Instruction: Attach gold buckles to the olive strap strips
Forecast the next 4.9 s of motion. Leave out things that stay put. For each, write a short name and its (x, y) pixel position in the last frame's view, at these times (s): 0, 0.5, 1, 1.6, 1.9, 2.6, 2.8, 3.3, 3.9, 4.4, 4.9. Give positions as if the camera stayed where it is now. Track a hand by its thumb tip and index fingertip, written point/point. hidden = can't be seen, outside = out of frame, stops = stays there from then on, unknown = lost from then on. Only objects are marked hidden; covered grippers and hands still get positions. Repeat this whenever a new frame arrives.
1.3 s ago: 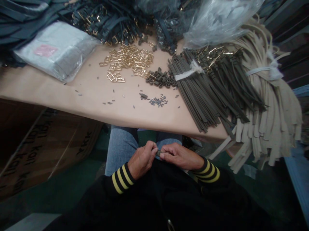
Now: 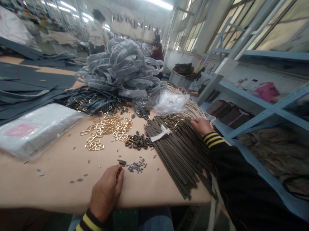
olive strap strip: hidden hidden (183, 144) outside outside (173, 228) (161, 225) outside outside outside outside
left hand: (122, 172)/(122, 169) (125, 174)/(123, 169) (122, 174)/(122, 169) (128, 222)/outside (132, 230)/outside (119, 227)/outside outside outside outside outside (127, 227)/outside
right hand: (192, 122)/(192, 126) (173, 136)/(174, 138) (182, 141)/(181, 141) outside outside outside outside outside outside outside outside

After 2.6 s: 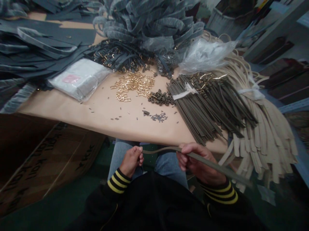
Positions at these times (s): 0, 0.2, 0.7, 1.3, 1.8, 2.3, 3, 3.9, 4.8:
olive strap strip: (186, 151) (177, 145) (154, 157) (155, 156) (155, 151) (154, 151) (155, 155) (157, 153) (170, 132)
left hand: (144, 147)/(141, 154) (152, 153)/(150, 153) (153, 148)/(151, 159) (153, 157)/(156, 154) (157, 160)/(157, 164) (151, 146)/(149, 150) (152, 149)/(150, 154) (157, 145)/(155, 155) (152, 100)/(154, 101)
right hand: (192, 155)/(182, 153) (176, 151)/(175, 158) (156, 163)/(157, 163) (156, 157)/(156, 158) (156, 154)/(157, 155) (159, 155)/(158, 156) (158, 158)/(155, 156) (159, 150)/(160, 156) (168, 129)/(167, 137)

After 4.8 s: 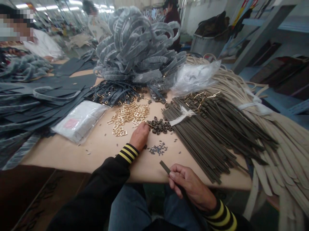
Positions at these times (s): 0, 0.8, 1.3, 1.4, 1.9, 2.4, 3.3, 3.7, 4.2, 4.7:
olive strap strip: (171, 174) (172, 174) (178, 163) (178, 163) (176, 163) (175, 167) (165, 188) (161, 179) (164, 167) (174, 169)
small olive keeper loop: hidden (156, 164) (169, 100) hidden hidden hidden hidden hidden hidden hidden
small olive keeper loop: hidden hidden hidden hidden hidden (148, 136) (163, 187) (160, 178) (166, 169) (176, 171)
left hand: (149, 131)/(151, 133) (158, 163)/(154, 166) (171, 103)/(169, 102) (168, 96)/(166, 94) (146, 128)/(147, 130) (149, 138)/(148, 139) (165, 186)/(162, 188) (156, 172)/(156, 180) (124, 135)/(126, 139) (145, 150)/(144, 155)
right hand: (168, 171)/(170, 179) (172, 179)/(174, 184) (179, 165)/(179, 173) (179, 164)/(179, 173) (178, 167)/(178, 174) (176, 171)/(177, 177) (164, 188)/(163, 185) (164, 182)/(167, 189) (165, 170)/(167, 176) (174, 175)/(175, 179)

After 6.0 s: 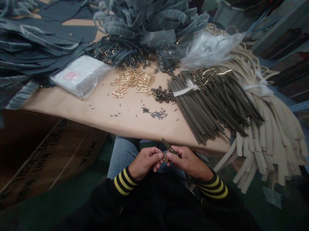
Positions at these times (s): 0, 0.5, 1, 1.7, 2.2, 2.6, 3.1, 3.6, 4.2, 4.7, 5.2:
olive strap strip: (170, 148) (168, 154) (169, 151) (164, 158) (164, 158) (167, 156) (168, 159) (170, 165) (166, 163) (161, 157) (162, 157)
small olive keeper loop: (172, 150) (171, 156) (172, 154) (169, 159) (169, 160) (170, 158) (170, 161) hidden hidden hidden hidden
right hand: (166, 154)/(168, 164) (164, 160)/(167, 165) (162, 156)/(167, 163) (165, 161)/(165, 164) (164, 161)/(163, 162) (171, 158)/(173, 167) (172, 161)/(173, 170) (170, 166)/(169, 172) (166, 161)/(167, 169) (161, 160)/(163, 156) (162, 158)/(163, 159)

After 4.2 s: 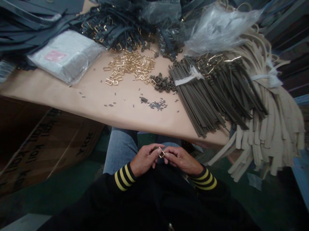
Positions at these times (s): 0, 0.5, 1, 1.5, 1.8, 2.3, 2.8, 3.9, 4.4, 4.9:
olive strap strip: (165, 156) (159, 150) (161, 150) (155, 149) (155, 149) (154, 155) (154, 154) (164, 156) stops
gold buckle: (161, 153) (159, 150) (158, 148) (160, 150) (159, 152) (157, 156) (157, 156) (162, 158) (159, 161) (159, 160)
left hand: (163, 149)/(165, 149) (160, 145)/(155, 149) (160, 145)/(156, 149) (158, 146)/(155, 151) (158, 149)/(156, 149) (157, 151)/(154, 154) (157, 151)/(154, 153) (157, 161)/(163, 159) (159, 161)/(157, 162) (161, 159)/(154, 157)
right hand: (164, 154)/(166, 162) (160, 153)/(161, 149) (160, 151)/(161, 152) (162, 151)/(164, 156) (160, 152)/(163, 156) (159, 162)/(157, 156) (159, 156)/(159, 156) (161, 160)/(161, 158) (158, 162)/(160, 161) (159, 160)/(157, 161)

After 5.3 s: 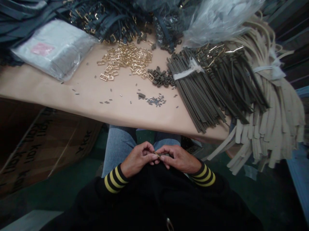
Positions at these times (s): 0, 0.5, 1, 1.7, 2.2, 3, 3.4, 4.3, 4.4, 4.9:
olive strap strip: (162, 154) (163, 158) (164, 158) (162, 154) (159, 142) (155, 134) (157, 142) (152, 144) stops
small olive keeper loop: hidden hidden hidden hidden hidden (157, 115) (159, 141) (154, 143) stops
left hand: (160, 156)/(154, 153) (160, 163)/(152, 155) (164, 166)/(151, 158) (159, 153)/(150, 156) (157, 140)/(154, 149) (150, 132)/(148, 142) (154, 142)/(153, 150) (152, 142)/(149, 150) stops
right hand: (159, 158)/(156, 160) (159, 163)/(157, 163) (160, 161)/(160, 161) (167, 156)/(164, 157) (162, 146)/(156, 144) (158, 115)/(156, 114) (160, 144)/(159, 142) (155, 144)/(157, 142) stops

